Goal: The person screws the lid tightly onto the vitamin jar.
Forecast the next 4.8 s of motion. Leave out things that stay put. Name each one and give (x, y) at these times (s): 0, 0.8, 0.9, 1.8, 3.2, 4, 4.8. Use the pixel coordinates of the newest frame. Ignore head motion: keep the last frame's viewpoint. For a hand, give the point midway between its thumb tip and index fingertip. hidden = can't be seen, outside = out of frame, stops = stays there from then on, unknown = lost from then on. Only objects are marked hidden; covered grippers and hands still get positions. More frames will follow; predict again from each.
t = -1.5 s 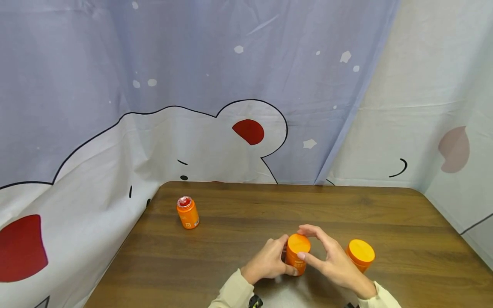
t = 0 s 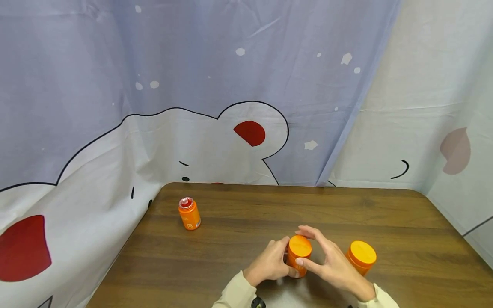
orange vitamin jar with foil-edged mouth: (190, 215) (190, 215) (190, 215) (190, 215) (190, 213) (228, 240) (258, 256)
gray-topped jar lid: hidden hidden hidden (240, 291) (239, 299) (246, 261) (256, 245)
left hand: (298, 260) (298, 259) (298, 258) (261, 238) (190, 211) (233, 241) (262, 255)
right hand: (297, 242) (297, 243) (297, 242) (287, 249) (235, 299) (239, 261) (257, 251)

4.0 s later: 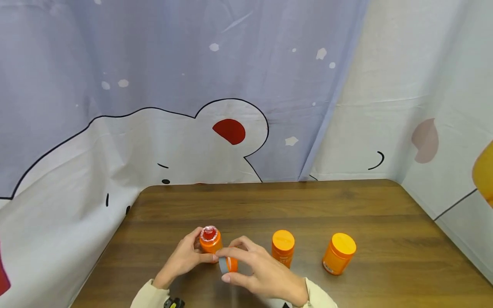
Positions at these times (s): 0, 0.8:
orange vitamin jar with foil-edged mouth: (210, 243) (241, 258)
gray-topped jar lid: (227, 264) (238, 247)
left hand: (216, 243) (246, 255)
right hand: (220, 265) (240, 252)

